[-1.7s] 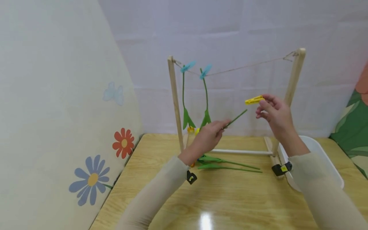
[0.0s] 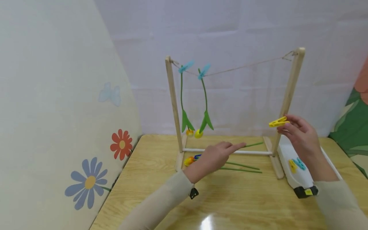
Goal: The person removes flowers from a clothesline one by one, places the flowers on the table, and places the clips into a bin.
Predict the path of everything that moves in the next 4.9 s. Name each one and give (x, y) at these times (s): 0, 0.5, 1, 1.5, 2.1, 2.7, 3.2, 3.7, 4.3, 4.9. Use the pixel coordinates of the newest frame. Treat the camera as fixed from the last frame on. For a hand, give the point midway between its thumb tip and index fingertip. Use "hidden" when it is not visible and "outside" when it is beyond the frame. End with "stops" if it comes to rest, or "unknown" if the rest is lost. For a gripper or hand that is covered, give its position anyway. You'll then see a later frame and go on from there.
orange-yellow tulip: (247, 146) (249, 154) (198, 166) (198, 171) (201, 170) (206, 170) (206, 171) (206, 171) (205, 172) (220, 179)
yellow clothespin: (278, 122) (290, 126) (305, 131) (310, 137) (313, 143) (314, 150) (311, 153) (310, 154) (302, 161) (302, 161)
left hand: (223, 147) (225, 153) (228, 160) (225, 165) (225, 168) (227, 171) (228, 172) (228, 172) (226, 172) (221, 167)
right hand: (271, 121) (283, 125) (297, 130) (303, 134) (303, 141) (303, 146) (302, 149) (301, 149) (299, 145) (290, 135)

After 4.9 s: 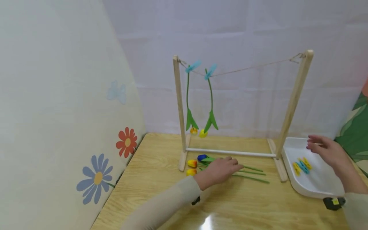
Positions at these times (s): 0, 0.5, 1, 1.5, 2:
left hand: (225, 167) (220, 162) (215, 148) (208, 135) (202, 120)
right hand: (295, 137) (287, 129) (278, 124) (264, 122) (252, 115)

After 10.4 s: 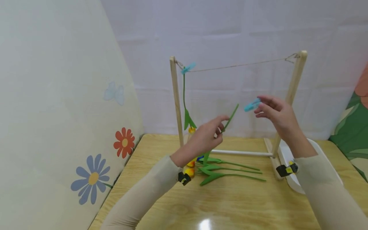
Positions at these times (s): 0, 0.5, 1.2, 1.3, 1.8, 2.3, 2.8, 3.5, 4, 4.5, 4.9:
yellow tulip: hidden (227, 138) (234, 147) (234, 149) (238, 155) (206, 163) (209, 163) (215, 163) (213, 165) (218, 174) (218, 174)
light blue clothespin: hidden (259, 113) (271, 126) (273, 128) (286, 133) (301, 140) (307, 151) (312, 162) (303, 181) stops

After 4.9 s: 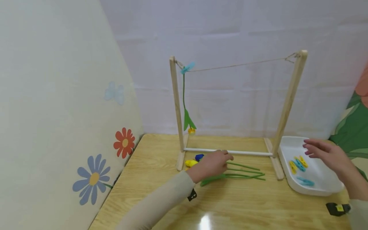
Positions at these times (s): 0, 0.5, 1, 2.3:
left hand: (217, 162) (208, 154) (199, 145) (183, 114)
right hand: (290, 142) (279, 134) (268, 123) (241, 99)

